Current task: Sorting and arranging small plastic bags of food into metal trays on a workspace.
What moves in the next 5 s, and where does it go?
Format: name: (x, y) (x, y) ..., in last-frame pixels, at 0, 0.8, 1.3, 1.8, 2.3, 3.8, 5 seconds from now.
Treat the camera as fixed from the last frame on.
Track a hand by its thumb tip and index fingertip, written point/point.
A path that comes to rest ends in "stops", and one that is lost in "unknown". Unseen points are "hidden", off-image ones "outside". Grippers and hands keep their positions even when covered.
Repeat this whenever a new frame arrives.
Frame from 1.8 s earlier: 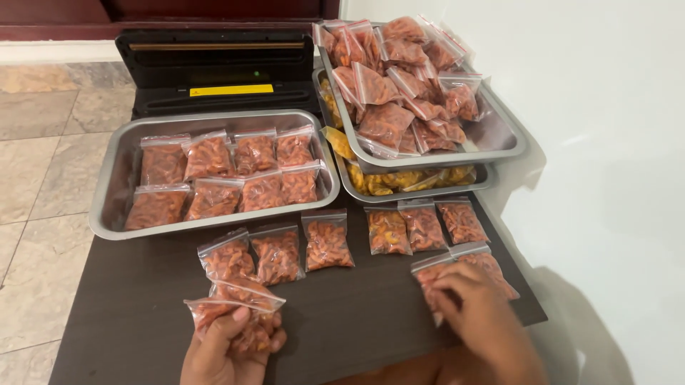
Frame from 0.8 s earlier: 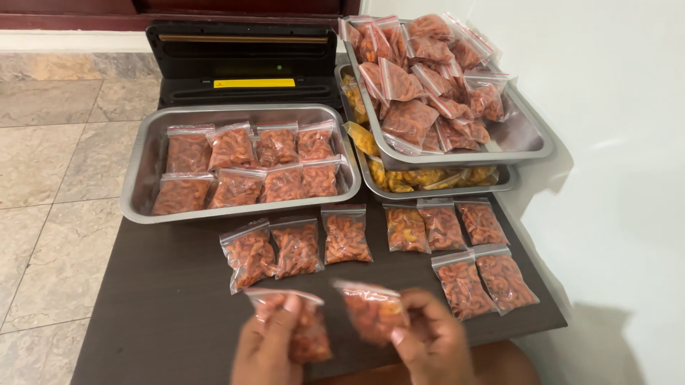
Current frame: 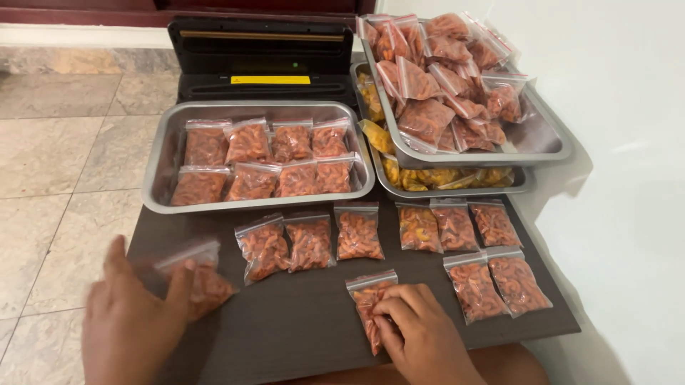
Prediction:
zip bag of red snacks: (197, 280) (193, 259) stops
zip bag of red snacks: (372, 306) (372, 307) (310, 301) (176, 309) (173, 312) (176, 339) (176, 339)
zip bag of red snacks: (358, 232) (358, 232) (358, 232) (358, 232) (358, 232) (366, 320) (361, 323)
left hand: (183, 269)/(124, 243) (192, 284)/(195, 275) (318, 344)/(331, 325) (205, 353)/(203, 352) (215, 353)/(204, 354) (360, 351)/(349, 339) (342, 337)/(326, 333)
right hand: (380, 321)/(377, 316) (382, 324)/(380, 321) (338, 356)/(332, 328) (384, 322)/(380, 317) (475, 293)/(474, 287) (385, 365)/(382, 344) (367, 370)/(358, 339)

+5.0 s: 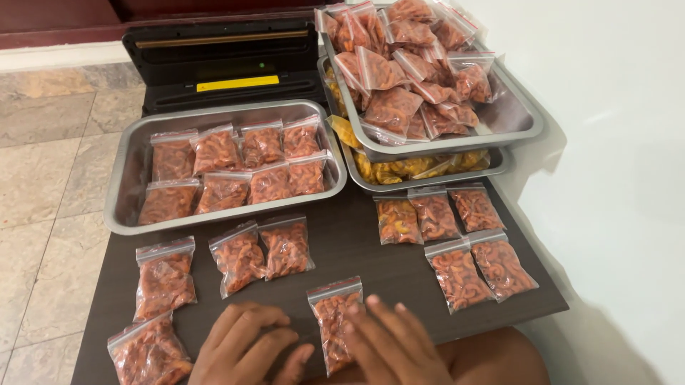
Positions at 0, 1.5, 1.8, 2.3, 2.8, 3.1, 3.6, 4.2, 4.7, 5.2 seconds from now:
zip bag of red snacks: (338, 324) (350, 335) (334, 317) (346, 334) (354, 326) (355, 313) (335, 313) (318, 232) (286, 123) (286, 127)
left hand: (312, 343)/(298, 339) (331, 336)/(342, 317) (328, 313)/(331, 310) (329, 303)/(331, 311) (319, 327)/(316, 338) (365, 342)/(340, 336) (337, 306)/(337, 333) (268, 276)/(333, 288) (289, 277)/(328, 295) (294, 283)/(327, 299)
right hand: (349, 370)/(339, 339) (357, 337)/(370, 323) (355, 305)/(343, 282) (342, 297)/(341, 306) (363, 285)/(356, 294) (375, 271)/(366, 285) (362, 354)/(356, 320) (337, 212)/(333, 217) (313, 147)/(307, 147) (311, 136)/(296, 138)

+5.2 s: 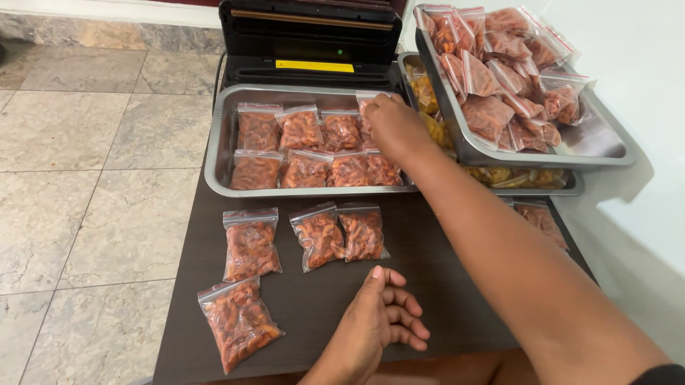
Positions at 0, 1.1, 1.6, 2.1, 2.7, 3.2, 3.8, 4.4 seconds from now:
zip bag of red snacks: (370, 115) (385, 126) stops
zip bag of red snacks: (363, 233) (360, 228) (401, 280) (423, 281) (393, 270) (396, 267) (395, 273) (401, 275)
left hand: (377, 267)/(404, 287) (418, 324)/(397, 347) (372, 297)/(353, 267) (348, 296)/(340, 251) (347, 302)/(346, 252) (373, 302)/(386, 275) (372, 299)/(373, 286) (378, 295)/(374, 288)
right hand: (392, 129)/(376, 128) (368, 258)/(352, 241) (400, 340)/(400, 329) (462, 308)/(449, 270) (387, 326)/(385, 296) (384, 324)/(375, 298) (392, 323)/(384, 296) (402, 318)/(389, 297)

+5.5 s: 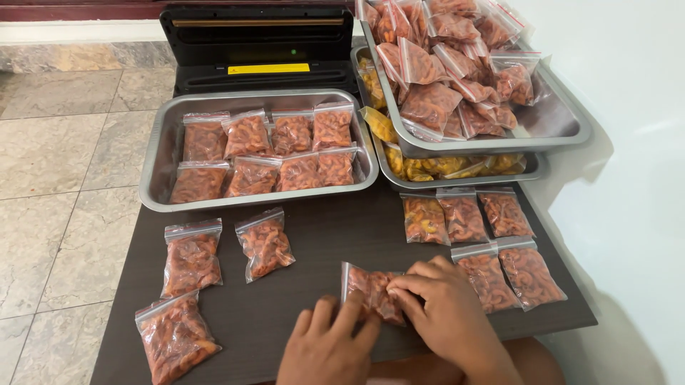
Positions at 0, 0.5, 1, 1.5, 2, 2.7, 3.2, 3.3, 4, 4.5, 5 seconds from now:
zip bag of red snacks: (374, 294) (383, 304) (353, 288) (338, 306) (378, 285) (349, 296) (345, 314) (345, 317) (343, 331) (385, 290) (369, 295)
left hand: (360, 326)/(365, 318) (390, 345)/(383, 348) (340, 331)/(327, 329) (343, 317)/(340, 285) (381, 359)/(379, 329) (362, 356)/(341, 355) (343, 331)/(339, 297) (340, 338)/(342, 297) (316, 296)/(330, 299) (330, 296)/(326, 330) (338, 299)/(337, 311)
right hand: (393, 290)/(392, 293) (393, 289)/(388, 291) (365, 315)/(371, 279) (341, 350)/(346, 355) (406, 287)/(390, 267) (358, 338)/(345, 303) (348, 351)/(344, 347) (361, 339)/(353, 342) (358, 374)/(364, 301) (406, 299)/(417, 260) (399, 305)/(392, 269)

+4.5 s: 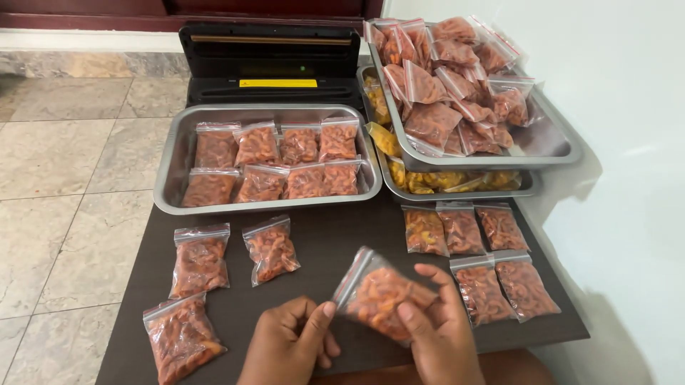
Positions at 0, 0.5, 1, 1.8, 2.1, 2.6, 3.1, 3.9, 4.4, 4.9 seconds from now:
zip bag of red snacks: (383, 298) (368, 303) (413, 247) (291, 137) stops
zip bag of red snacks: (271, 250) (271, 250) (271, 250) (271, 250) (261, 253) (346, 285) (339, 283) (346, 293) (348, 288) (345, 279)
left hand: (330, 302)/(326, 335) (338, 306)/(336, 318) (358, 312)/(347, 328) (364, 324)/(351, 341) (372, 375)/(377, 374) (310, 305)/(317, 295) (310, 294)/(316, 281) (313, 293)/(320, 275) (311, 296)/(315, 278) (319, 300)/(321, 276)
right hand: (404, 307)/(415, 269) (397, 312)/(390, 278) (421, 258)/(419, 240) (285, 133)/(283, 125) (257, 260)/(249, 236) (348, 317)/(349, 289) (357, 313)/(346, 300) (375, 297)/(366, 275) (364, 288)/(352, 272) (342, 312)/(348, 285)

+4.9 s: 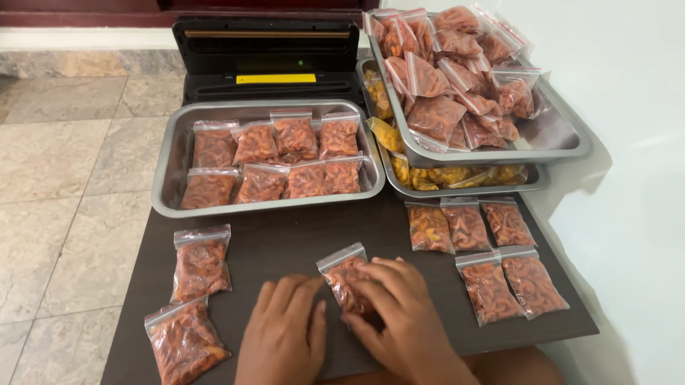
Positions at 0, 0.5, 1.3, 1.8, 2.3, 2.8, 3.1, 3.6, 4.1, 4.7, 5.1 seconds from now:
zip bag of red snacks: (348, 280) (345, 290) (343, 299) (343, 293) (339, 299) (360, 341) (365, 307) (353, 308) (353, 304) (354, 307) (365, 301)
left hand: (322, 302)/(323, 278) (349, 334)/(348, 302) (332, 313)/(337, 299) (330, 315)/(332, 311) (330, 337)/(332, 303) (341, 343)/(337, 298) (322, 304)/(319, 278) (308, 298)/(312, 288) (311, 299)/(309, 290) (333, 311)/(311, 279) (366, 323)/(356, 276)
right hand: (346, 314)/(351, 286) (366, 305)/(369, 308) (348, 308)/(348, 308) (356, 310)/(353, 312) (357, 365)/(341, 308) (384, 326)/(385, 293) (398, 300)/(394, 286) (366, 310)/(359, 304) (355, 324)/(351, 318) (368, 315)/(366, 303) (376, 297)/(386, 262)

